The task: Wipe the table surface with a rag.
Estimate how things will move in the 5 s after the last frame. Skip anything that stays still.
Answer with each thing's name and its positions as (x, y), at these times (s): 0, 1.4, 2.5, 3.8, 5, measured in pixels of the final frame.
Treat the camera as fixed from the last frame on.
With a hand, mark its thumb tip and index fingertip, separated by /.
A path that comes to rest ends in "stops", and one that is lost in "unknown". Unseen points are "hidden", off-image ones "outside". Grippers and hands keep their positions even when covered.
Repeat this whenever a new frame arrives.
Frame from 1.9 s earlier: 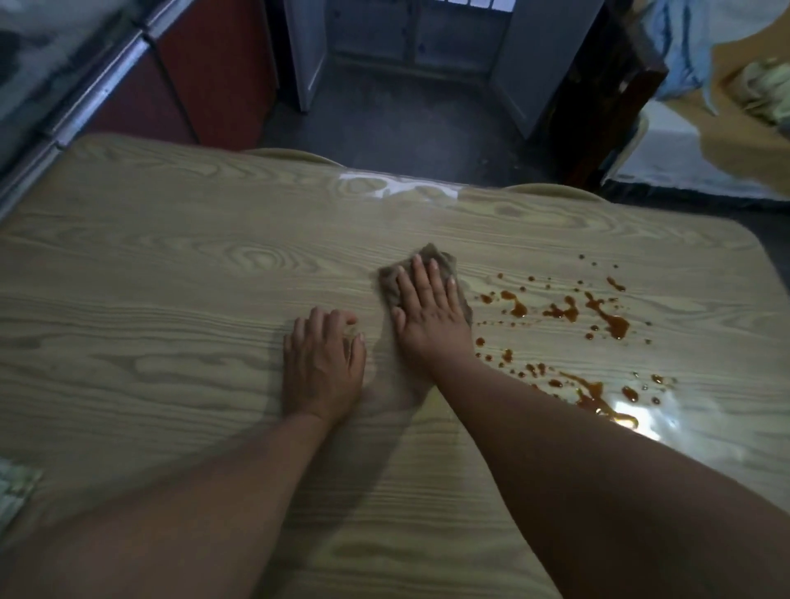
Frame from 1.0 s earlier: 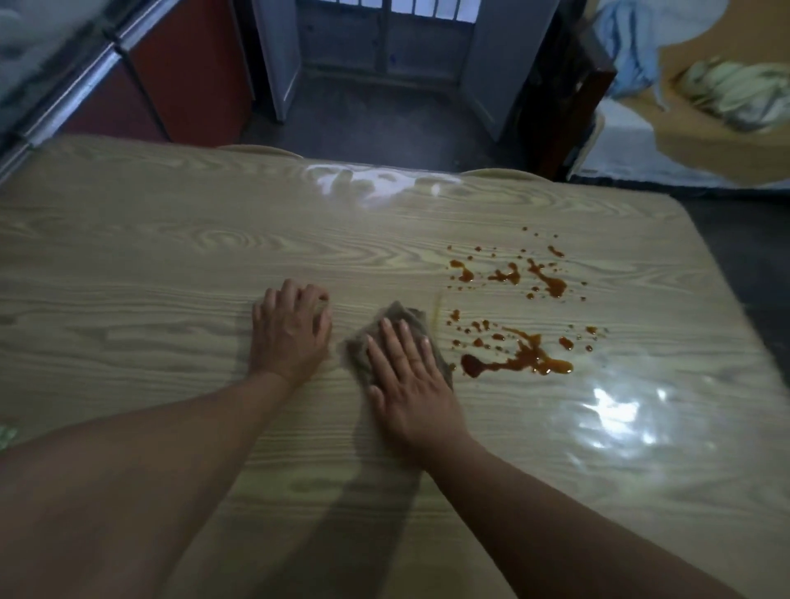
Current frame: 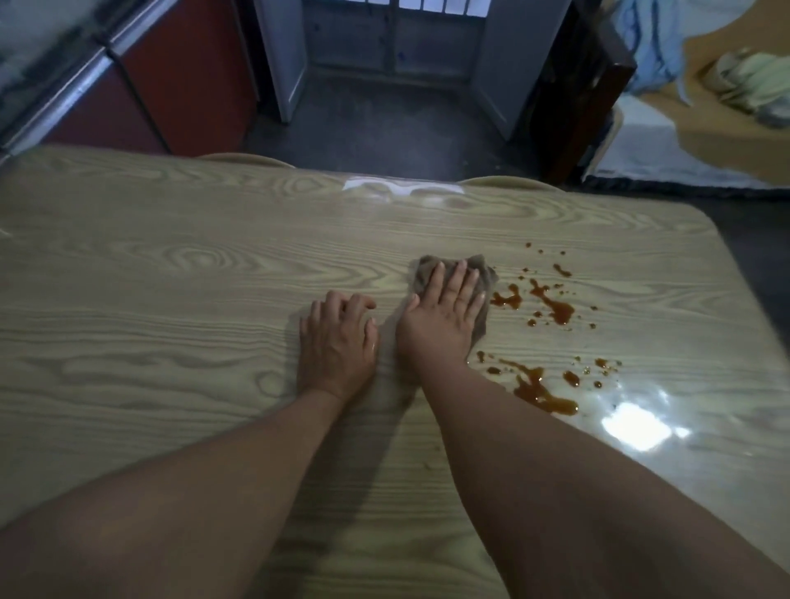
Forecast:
brown rag: (453, 290) (482, 271) (504, 417) (572, 328) (530, 247)
left hand: (369, 323)/(368, 312) (377, 328)/(374, 315) (451, 326)/(445, 320) stops
right hand: (418, 294)/(446, 262) (461, 293)/(463, 255) (502, 466)/(478, 411) (535, 345)/(551, 302) (505, 266)/(515, 231)

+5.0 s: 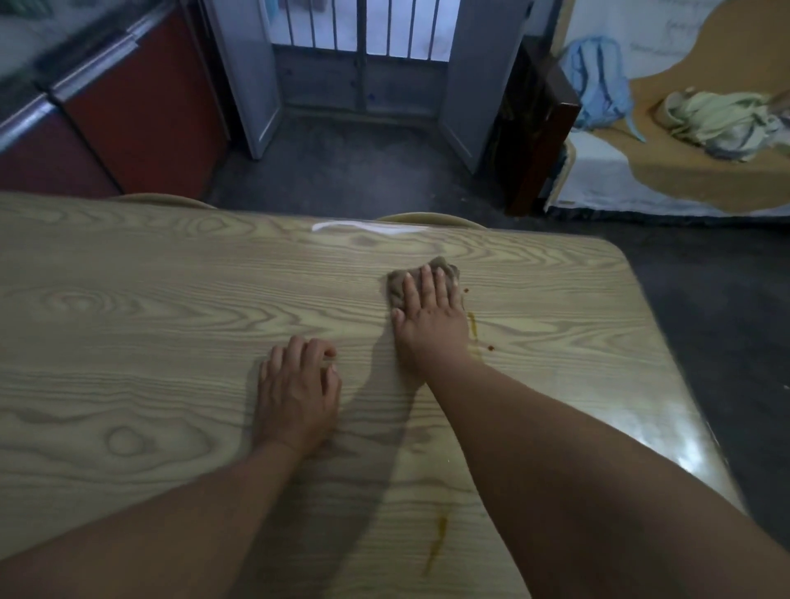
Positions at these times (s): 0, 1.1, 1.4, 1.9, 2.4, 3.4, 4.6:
brown rag: (425, 287) (447, 455) (431, 475) (491, 401) (483, 390) (543, 435) (269, 558)
left hand: (330, 370)/(327, 360) (331, 377)/(324, 365) (331, 377)/(324, 363) (328, 375)/(324, 362) (330, 376)/(324, 362) (330, 376)/(325, 361) (282, 440)/(289, 426)
right hand: (398, 306)/(412, 269) (391, 498)/(425, 453) (400, 529)/(406, 461) (461, 437)/(484, 386) (532, 390)/(525, 385) (540, 481)/(520, 425) outside/(230, 545)

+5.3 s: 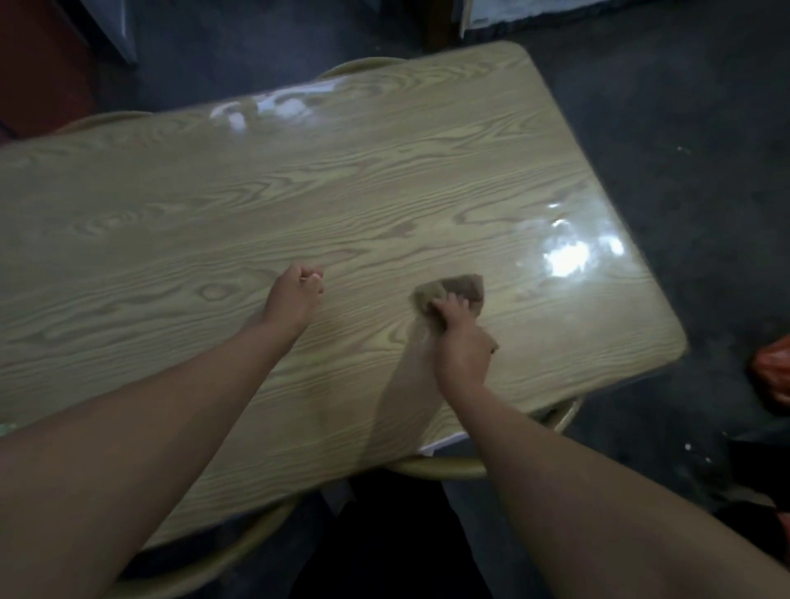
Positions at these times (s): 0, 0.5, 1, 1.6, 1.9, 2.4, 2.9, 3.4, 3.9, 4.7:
brown rag: (452, 300) (424, 308) (363, 331) (290, 381) (437, 337) (332, 382) (353, 299) (443, 165) (347, 153) (270, 361)
left hand: (313, 277)/(320, 276) (304, 287)/(313, 286) (312, 279)/(320, 277) (305, 283)/(312, 280) (312, 293)/(321, 290) (331, 287)/(341, 286) (345, 228)/(355, 227) (316, 180)/(322, 178) (201, 230)/(208, 228) (89, 403)/(104, 392)
right hand: (443, 317)/(435, 302) (411, 355)/(405, 309) (341, 368)/(347, 358) (271, 403)/(266, 371) (427, 355)/(433, 333) (331, 406)/(327, 377) (345, 312)/(348, 299) (428, 167)/(431, 160) (345, 156)/(340, 145) (225, 408)/(233, 374)

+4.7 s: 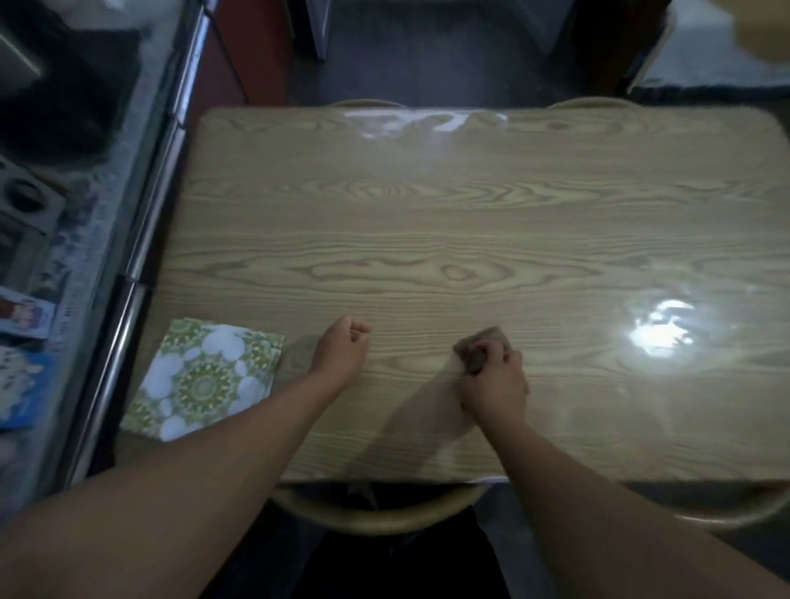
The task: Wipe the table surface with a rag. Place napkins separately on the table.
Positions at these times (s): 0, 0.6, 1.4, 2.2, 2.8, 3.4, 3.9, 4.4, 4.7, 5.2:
brown rag: (484, 348) (263, 226) (254, 252) stops
stack of green patterned napkins: (205, 383) (205, 383) (218, 384) (243, 389) (249, 391) (241, 390) (235, 382) (223, 349) (234, 326) (371, 302)
green patterned napkin: hidden hidden hidden hidden (244, 396) (268, 393) (314, 389) (343, 389) stops
left hand: (360, 337)/(366, 332) (201, 320)/(210, 314) (168, 377)/(156, 362) (177, 382)/(177, 388) (199, 392)/(193, 391) (202, 393)/(199, 391) (195, 387)/(193, 377) (179, 353)/(175, 342) (192, 329)/(190, 316) (364, 308)/(362, 296)
right hand: (469, 378)/(474, 351) (259, 244)/(230, 221) (260, 347)/(258, 349) (275, 392)/(281, 394) (278, 395)/(289, 393) (304, 392)/(312, 394) (334, 392)/(353, 388) (371, 394)/(386, 382) (375, 401)/(384, 388) (451, 385)/(450, 389)

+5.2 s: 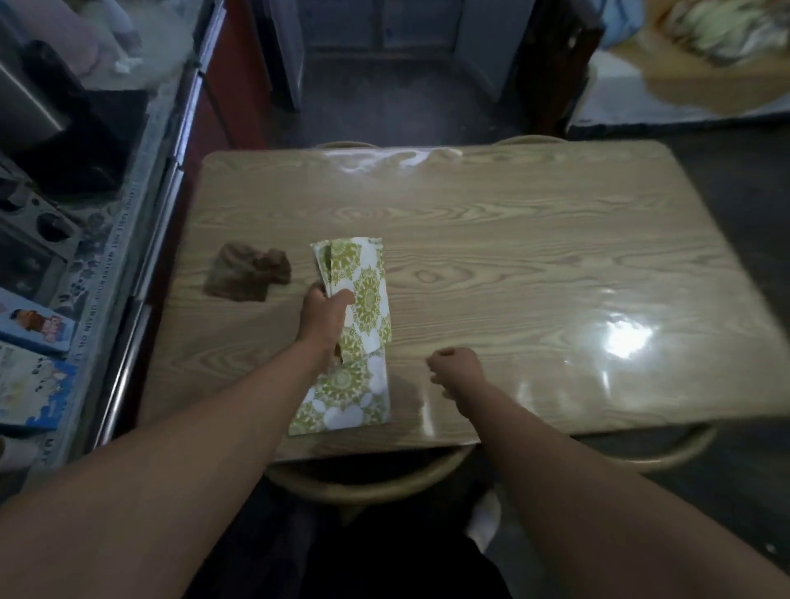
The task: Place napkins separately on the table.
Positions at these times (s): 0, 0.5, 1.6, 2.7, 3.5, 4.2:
stack of green patterned napkins: (357, 296) (529, 373) (589, 339) (585, 316) (591, 298) (774, 298)
green patterned napkin: hidden (526, 372) (628, 358) (630, 359) (634, 361) (628, 344)
left hand: (353, 295)/(350, 288) (511, 369)/(510, 361) (596, 325)/(581, 331) (576, 303)/(567, 309) (574, 288)/(582, 292) (774, 286)/(775, 286)
right hand: (426, 358)/(426, 360) (577, 382)/(576, 384) (672, 369)/(670, 369) (684, 365)/(679, 358) (688, 368)/(688, 353) outside

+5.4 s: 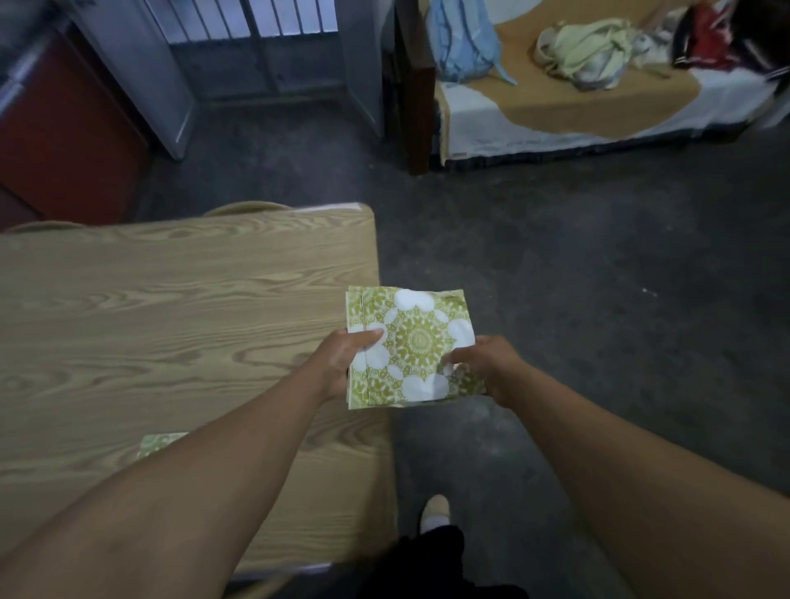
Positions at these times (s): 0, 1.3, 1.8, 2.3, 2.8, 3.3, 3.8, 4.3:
stack of green patterned napkins: (410, 346) (338, 158) (269, 119) (225, 124) (188, 169) (186, 207) (239, 227) (245, 233)
green patterned napkin: (420, 342) (341, 152) (270, 114) (222, 121) (180, 166) (172, 212) (206, 235) (209, 241)
left hand: (383, 337)/(389, 333) (321, 164)/(320, 163) (255, 124)/(256, 129) (222, 129)/(218, 134) (186, 167)/(188, 180) (182, 203)/(195, 218) (232, 227)/(241, 237) (251, 233)/(251, 235)
right hand: (441, 366)/(445, 356) (361, 147)/(360, 148) (286, 99)/(283, 104) (230, 105)/(220, 110) (174, 151)/(166, 163) (156, 202)/(155, 214) (177, 227)/(178, 228) (175, 235)/(180, 233)

